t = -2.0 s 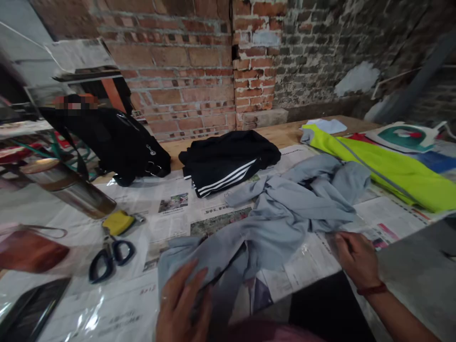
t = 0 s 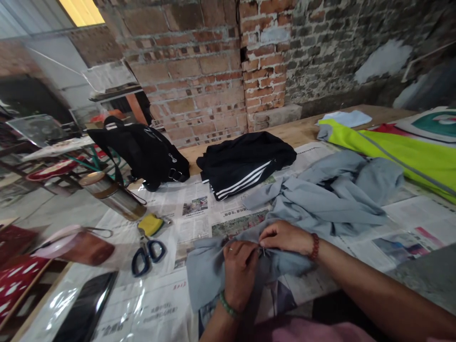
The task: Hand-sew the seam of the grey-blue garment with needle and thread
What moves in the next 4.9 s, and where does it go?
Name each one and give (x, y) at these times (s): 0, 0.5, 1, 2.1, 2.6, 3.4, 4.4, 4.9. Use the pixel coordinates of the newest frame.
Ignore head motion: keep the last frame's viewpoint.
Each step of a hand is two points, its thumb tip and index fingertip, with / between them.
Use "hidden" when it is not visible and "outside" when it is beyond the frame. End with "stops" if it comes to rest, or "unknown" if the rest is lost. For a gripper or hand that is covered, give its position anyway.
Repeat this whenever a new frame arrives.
sewing needle with thread: (263, 250) (265, 246) (261, 248) (260, 221) (254, 201) (269, 156) (260, 238) (260, 239)
right hand: (260, 244)/(260, 248) (264, 252)/(260, 246) (261, 246)/(262, 248) (257, 215)/(260, 218) (256, 201)/(254, 203) (269, 153)/(265, 154) (268, 233)/(259, 237) (265, 237)/(258, 244)

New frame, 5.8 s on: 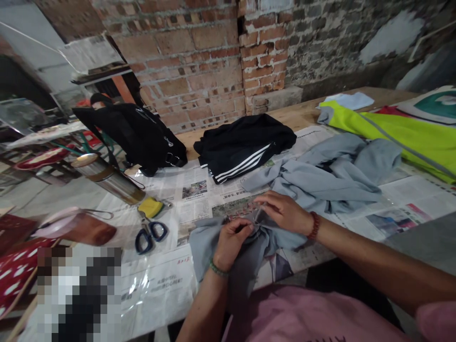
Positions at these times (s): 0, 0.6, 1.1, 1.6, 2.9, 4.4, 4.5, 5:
grey-blue garment: (298, 185) (298, 188) (298, 188) (298, 184) (297, 194) (307, 180) stops
sewing needle with thread: (256, 218) (253, 225) (255, 241) (257, 198) (251, 143) hidden hidden hidden
left hand: (254, 226)/(254, 229) (252, 226)/(254, 229) (252, 225)/(253, 230) (253, 225)/(254, 229) (254, 225)/(254, 229) (191, 224)/(201, 218) (196, 215)/(206, 203) (238, 242)/(244, 232)
right hand: (264, 209)/(253, 206) (259, 230)/(253, 233) (264, 252)/(257, 257) (258, 195)/(258, 198) (254, 146)/(249, 147) (277, 193)/(275, 196) (277, 193)/(275, 196) (277, 198)/(273, 199)

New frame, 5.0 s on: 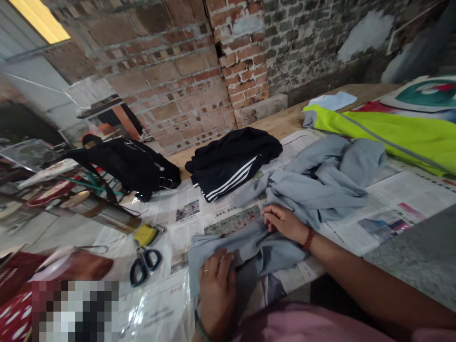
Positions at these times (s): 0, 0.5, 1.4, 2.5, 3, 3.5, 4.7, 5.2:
grey-blue garment: (294, 194) (285, 204) (289, 191) (285, 200) (285, 205) (280, 204) (286, 190) (280, 195)
left hand: (229, 268)/(235, 256) (208, 305)/(221, 294) (180, 246)/(192, 240) (248, 270)/(254, 267) (246, 262)/(251, 259) (239, 242)/(242, 248) (245, 232)/(249, 235) (241, 235)/(248, 240)
right hand: (265, 216)/(262, 217) (267, 254)/(258, 250) (265, 226)/(258, 227) (288, 223)/(278, 217) unknown

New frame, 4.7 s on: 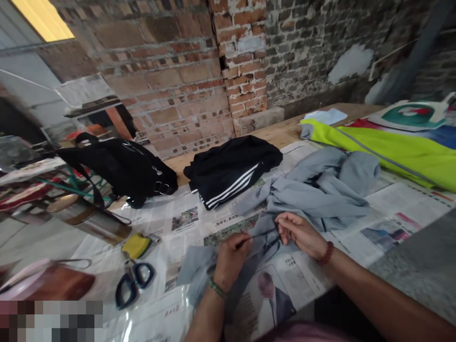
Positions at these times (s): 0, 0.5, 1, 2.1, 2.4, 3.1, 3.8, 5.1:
grey-blue garment: (294, 198) (289, 203) (291, 203) (284, 206) stops
sewing needle with thread: (279, 219) hidden hidden hidden (319, 204) (253, 254) (252, 248) (251, 230)
left hand: (251, 242)/(256, 245) (250, 244)/(257, 250) (241, 244)/(245, 247) (245, 249)/(245, 246) (244, 247)/(245, 251) (244, 249)/(246, 251) (250, 253)/(252, 251) (250, 254)/(252, 258)

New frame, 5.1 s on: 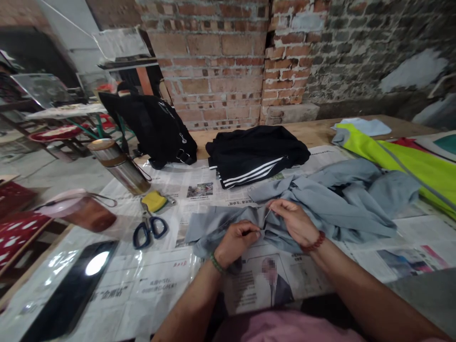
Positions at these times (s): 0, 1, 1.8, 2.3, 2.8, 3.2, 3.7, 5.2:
grey-blue garment: (310, 200) (305, 222) (308, 209) (311, 201) (312, 200) (312, 200) (312, 200) (309, 204)
sewing needle with thread: (268, 213) (259, 179) (267, 149) (258, 219) (260, 225) (258, 228) (262, 226) (257, 231)
left hand: (262, 234)/(263, 237) (263, 235)/(264, 237) (264, 235)/(264, 236) (260, 236)/(258, 238) (259, 235)/(258, 236) (257, 232)/(257, 233) (257, 231)/(257, 232) (257, 229)/(254, 232)
right hand: (270, 206)/(271, 211) (262, 180)/(258, 180) (268, 148)/(264, 149) (265, 215)/(256, 220) (266, 220)/(261, 229) (265, 223)/(260, 232) (270, 218)/(261, 214) (264, 249)/(256, 252)

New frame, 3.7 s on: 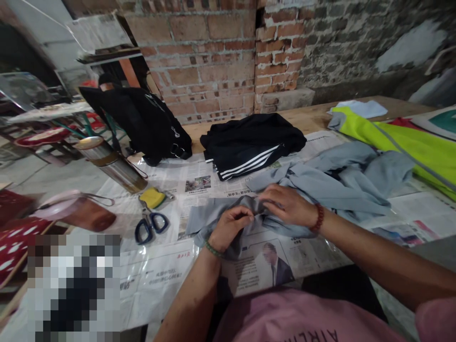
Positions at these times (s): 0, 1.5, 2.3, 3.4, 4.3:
sewing needle with thread: (259, 214) (254, 219) (252, 214) hidden (262, 175)
right hand: (267, 205)/(258, 202) (262, 235)/(254, 239) (259, 222)/(251, 223) (285, 250)/(279, 258) (268, 176)/(262, 178)

